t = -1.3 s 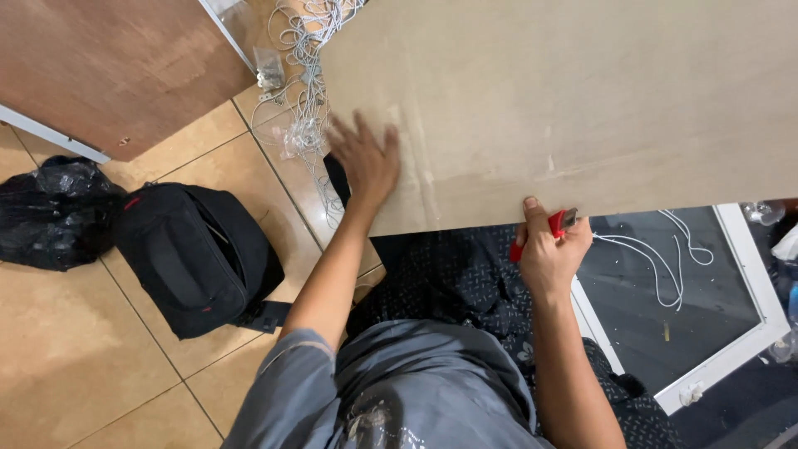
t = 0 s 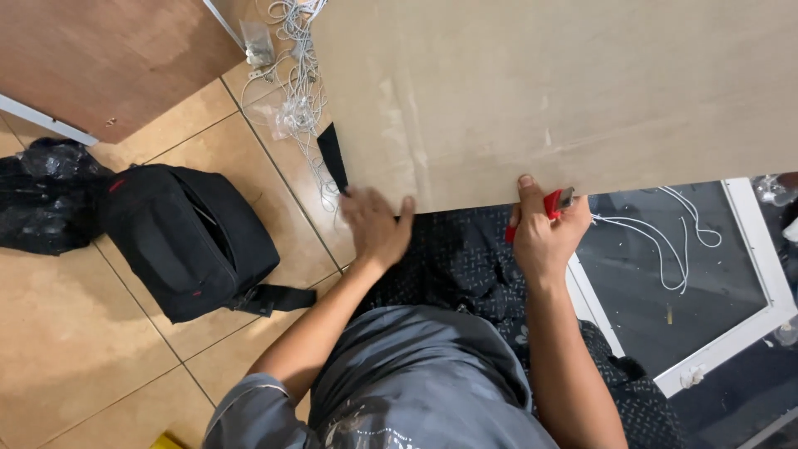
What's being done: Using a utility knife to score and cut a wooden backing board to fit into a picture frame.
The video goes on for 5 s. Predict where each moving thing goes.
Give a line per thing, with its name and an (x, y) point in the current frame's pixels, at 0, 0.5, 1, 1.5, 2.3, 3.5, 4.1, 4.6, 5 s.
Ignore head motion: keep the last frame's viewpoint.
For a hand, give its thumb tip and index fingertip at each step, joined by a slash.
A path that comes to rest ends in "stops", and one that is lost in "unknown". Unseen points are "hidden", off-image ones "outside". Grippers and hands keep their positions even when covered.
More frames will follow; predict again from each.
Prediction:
plywood backing board: (574, 69) (559, 76) (567, 71) (591, 55) (604, 78) (659, 62) outside outside outside
red utility knife: (549, 208) (545, 210) (545, 216) (549, 223) (565, 239) (569, 247) outside outside outside
left hand: (423, 212)/(384, 184) (416, 239)/(403, 197) (453, 217)/(435, 161) (388, 125)/(358, 115) (414, 129)/(396, 108) (520, 9)/outside (660, 282)/(707, 183) outside outside
right hand: (528, 187)/(533, 179) (524, 182)/(532, 175) (523, 188)/(531, 182) (531, 198)/(530, 208) (545, 214)/(544, 222) (547, 213)/(542, 260) outside outside outside

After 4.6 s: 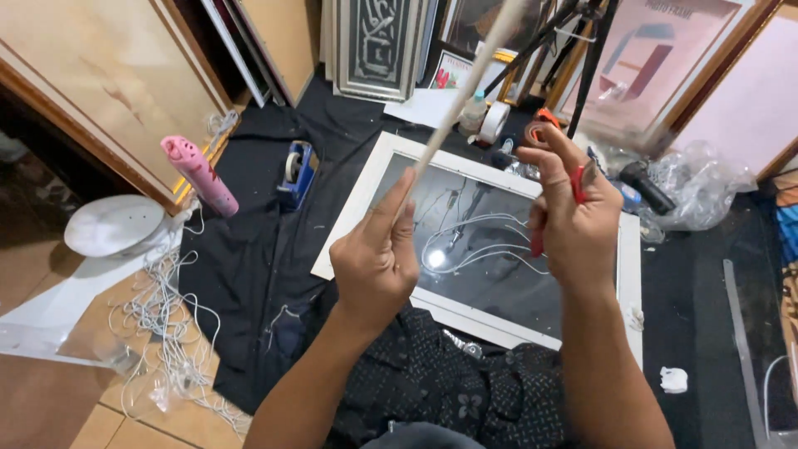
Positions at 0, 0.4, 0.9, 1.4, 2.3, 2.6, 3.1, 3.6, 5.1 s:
plywood backing board: (461, 100) (518, 124) (592, 101) (597, 98) (484, 191) (498, 220) (536, 222) (510, 242) (450, 245)
red utility knife: (570, 193) (675, 237) (617, 237) (611, 248) (566, 360) (551, 348) (596, 330) (624, 403) (642, 414)
silver metal wristwatch: (466, 345) (466, 345) (466, 345) (466, 345) (466, 345) (466, 345) (466, 345) (466, 345) (608, 404)
left hand: (407, 209)/(407, 183) (452, 225)/(464, 230) (529, 233)/(530, 206) (512, 244)/(523, 213) (497, 263)/(473, 247) (506, 280)/(483, 265) (468, 254)/(466, 258) (452, 273)/(454, 276) (448, 297)/(454, 293)
right hand: (549, 157)/(546, 128) (652, 211)/(663, 199) (569, 211)/(622, 158) (574, 212)/(593, 191) (588, 328)/(579, 320) (569, 318)/(565, 322) (608, 301)/(607, 308) (618, 385)/(613, 367) (621, 425)/(640, 417)

